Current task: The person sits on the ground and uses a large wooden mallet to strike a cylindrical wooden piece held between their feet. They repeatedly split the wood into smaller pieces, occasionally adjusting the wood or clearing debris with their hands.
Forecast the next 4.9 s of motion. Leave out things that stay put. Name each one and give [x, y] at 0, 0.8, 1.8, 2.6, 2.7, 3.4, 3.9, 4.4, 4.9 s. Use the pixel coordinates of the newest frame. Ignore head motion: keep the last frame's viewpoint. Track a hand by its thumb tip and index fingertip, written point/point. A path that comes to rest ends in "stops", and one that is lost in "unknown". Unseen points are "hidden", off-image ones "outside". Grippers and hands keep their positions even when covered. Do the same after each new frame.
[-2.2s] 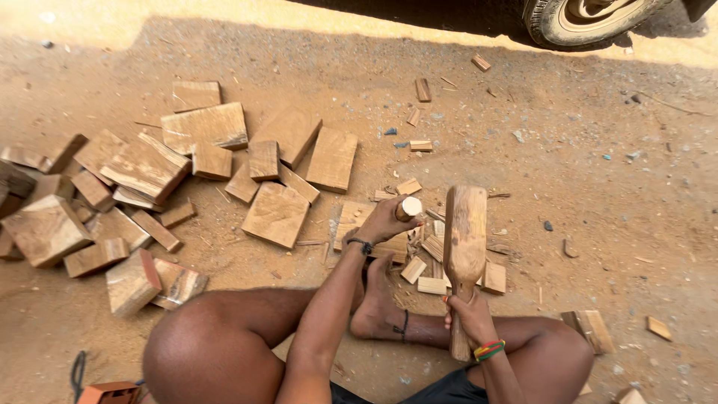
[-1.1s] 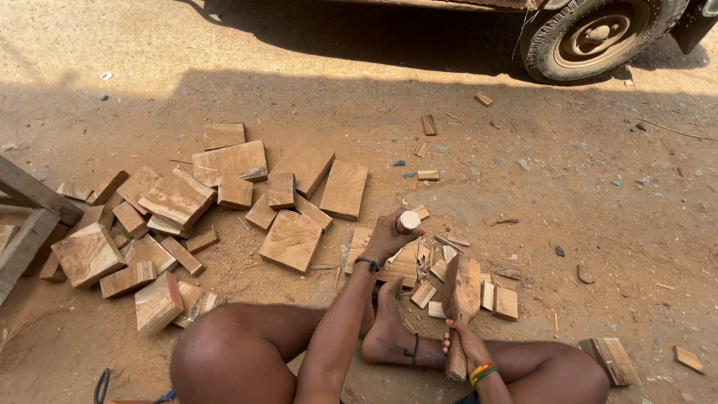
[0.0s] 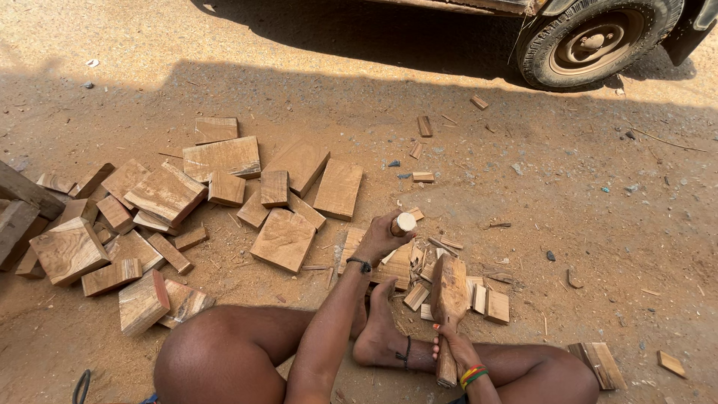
wooden mallet: [449, 311] [444, 310] [436, 300] [469, 288] [491, 271] [441, 224] [462, 211] [474, 229] [435, 261]
chisel with round wooden handle: [403, 226] [388, 220] [399, 224] [401, 212] [408, 222] [396, 217] [405, 231] [402, 237] [396, 244]
left hand: [415, 235]/[408, 221] [405, 231]/[398, 219] [412, 236]/[404, 217] [415, 230]/[408, 211] [419, 237]/[414, 217] [412, 231]/[407, 216] [414, 246]/[412, 231] [412, 251]/[408, 235] [411, 258]/[411, 239]
right hand: [437, 325]/[433, 329] [431, 328]/[433, 337] [425, 328]/[427, 335] [448, 330]/[455, 325] [464, 321]/[472, 314] [476, 287]/[498, 275] [474, 286]/[498, 271] [474, 297]/[490, 284] [454, 319]/[471, 305]

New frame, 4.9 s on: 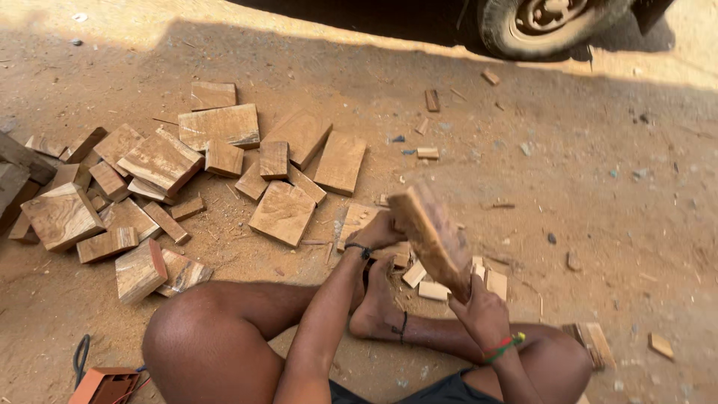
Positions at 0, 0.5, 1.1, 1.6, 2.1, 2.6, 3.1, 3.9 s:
wooden mallet: [434, 241] [446, 279] [431, 281] [427, 280] [423, 275] [423, 272] [511, 182] [482, 192]
chisel with round wooden handle: [395, 223] [375, 206] [414, 216] [408, 206] [397, 199] stops
left hand: [410, 237]/[410, 219] [396, 211]/[387, 201] [426, 233]/[423, 212] [421, 222]/[414, 202] [411, 213]/[403, 195] [407, 214]/[401, 192] [403, 219]/[399, 200] [405, 222]/[401, 205]
right hand: [451, 299]/[469, 286] [438, 296]/[435, 304] [427, 299]/[431, 307] [424, 305]/[428, 312] [418, 306]/[424, 309] [420, 304]/[426, 304] [469, 259]/[485, 241] [474, 275]/[500, 253]

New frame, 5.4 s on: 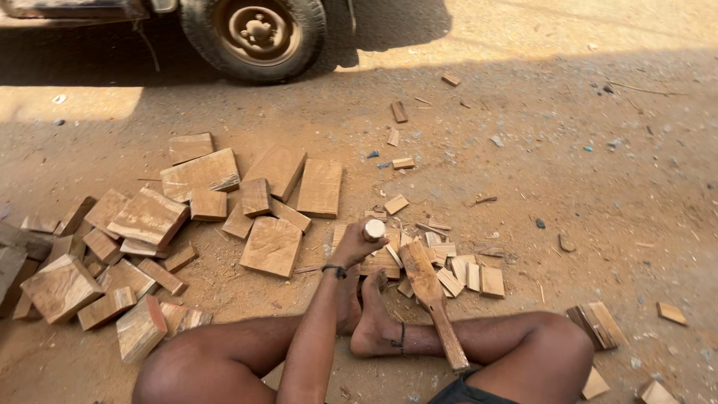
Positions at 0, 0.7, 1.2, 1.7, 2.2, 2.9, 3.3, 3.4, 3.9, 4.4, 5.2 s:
chisel with round wooden handle: [372, 232] [367, 229] [367, 226] [352, 217] [337, 209] [341, 218] [323, 218] [320, 218] [323, 225] [318, 229] [328, 233]
left hand: [387, 241]/[380, 230] [380, 242]/[373, 230] [380, 238]/[373, 223] [369, 224]/[360, 212] [357, 206]/[345, 204] [359, 216]/[346, 210] [342, 211]/[329, 207] [341, 210]/[328, 206] [341, 217]/[329, 212] [338, 221]/[324, 217] [345, 229]/[332, 224]
right hand: [408, 317]/[401, 304] [476, 278]/[472, 277] [401, 337]/[402, 333] [433, 298]/[433, 298] [443, 292]/[442, 293] [420, 271]/[414, 278] [361, 256]/[362, 279] [360, 261]/[361, 281] [359, 269]/[357, 269] [365, 268]/[364, 259] [356, 273]/[355, 267]

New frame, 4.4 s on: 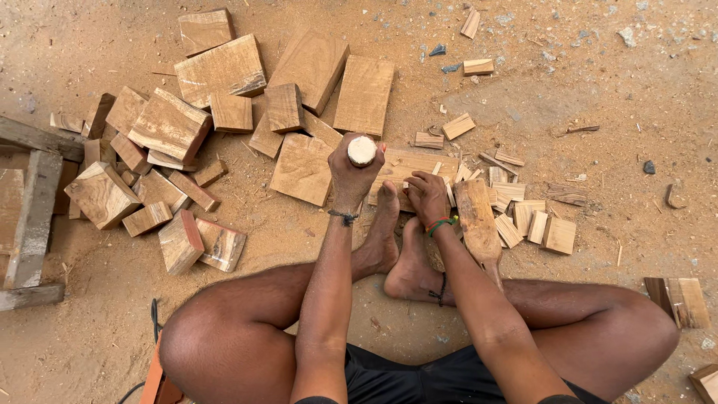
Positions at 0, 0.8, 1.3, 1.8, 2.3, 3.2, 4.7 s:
chisel with round wooden handle: [360, 154] [372, 158] [376, 159] [394, 160] [410, 142] [424, 152] [427, 171]
left hand: [385, 146]/[368, 140] [392, 154]/[377, 147] [396, 157]/[381, 150] [411, 162]/[397, 147] [414, 149]/[408, 134] [437, 161]/[427, 138] [436, 188]/[434, 162]
right hand: [410, 189]/[410, 179] [400, 193]/[399, 187] [403, 195]/[402, 188] [415, 201]/[426, 177] [354, 218]/[361, 187] [552, 248]/[630, 219] [425, 135]/[440, 100]

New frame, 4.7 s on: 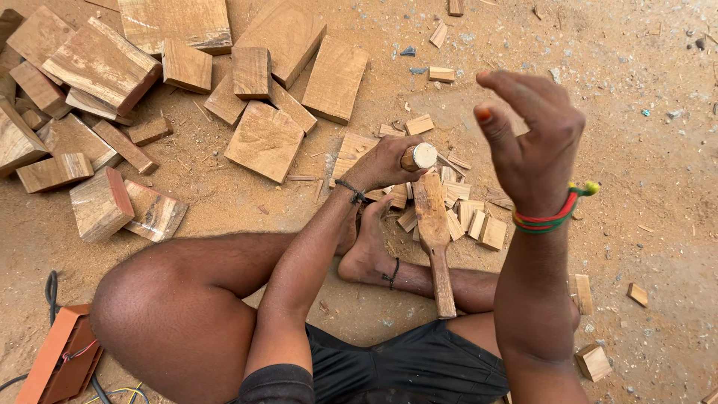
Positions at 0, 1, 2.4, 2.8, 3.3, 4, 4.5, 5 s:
chisel with round wooden handle: [420, 158] hidden [335, 109] [347, 112] [341, 108] [344, 115] [349, 122] [351, 123]
bunch of split wood sticks: hidden hidden hidden hidden [372, 172] [440, 162] [442, 167] [445, 172]
left hand: [426, 175]/[427, 151] [416, 183]/[414, 160] [362, 103]/[350, 98] [367, 108]/[352, 95] [362, 106]/[344, 93] [364, 117]/[350, 102] [362, 125]/[350, 108] [371, 124]/[356, 111]
right hand: [480, 109]/[483, 83] [371, 117]/[394, 151] [395, 197]/[392, 165] [397, 169]/[396, 166] [377, 179]/[372, 166] [448, 154]/[441, 156] [410, 180]/[423, 175] [459, 165]/[445, 164]

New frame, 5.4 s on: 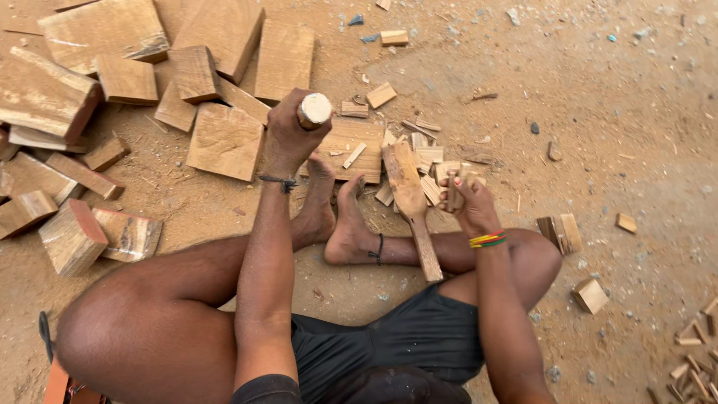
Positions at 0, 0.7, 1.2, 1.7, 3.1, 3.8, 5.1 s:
chisel with round wooden handle: [313, 112] [321, 111] [287, 105] [276, 118] [288, 110] [293, 112] [371, 121]
small pale wood stick: [355, 155] [355, 155] [355, 155] [339, 166] [338, 145] [335, 147] hidden
left hand: [331, 112]/[313, 98] [340, 109]/[323, 99] [309, 100]/[289, 90] [294, 110]/[276, 100] [308, 111]/[286, 93] [314, 118]/[293, 96] [386, 134]/[377, 112]
right hand: [460, 180]/[452, 175] [646, 303]/[664, 311] [386, 172]/[378, 151] [349, 166]/[348, 165] [343, 155]/[337, 147] [342, 156]/[334, 145] [414, 224]/[433, 199]

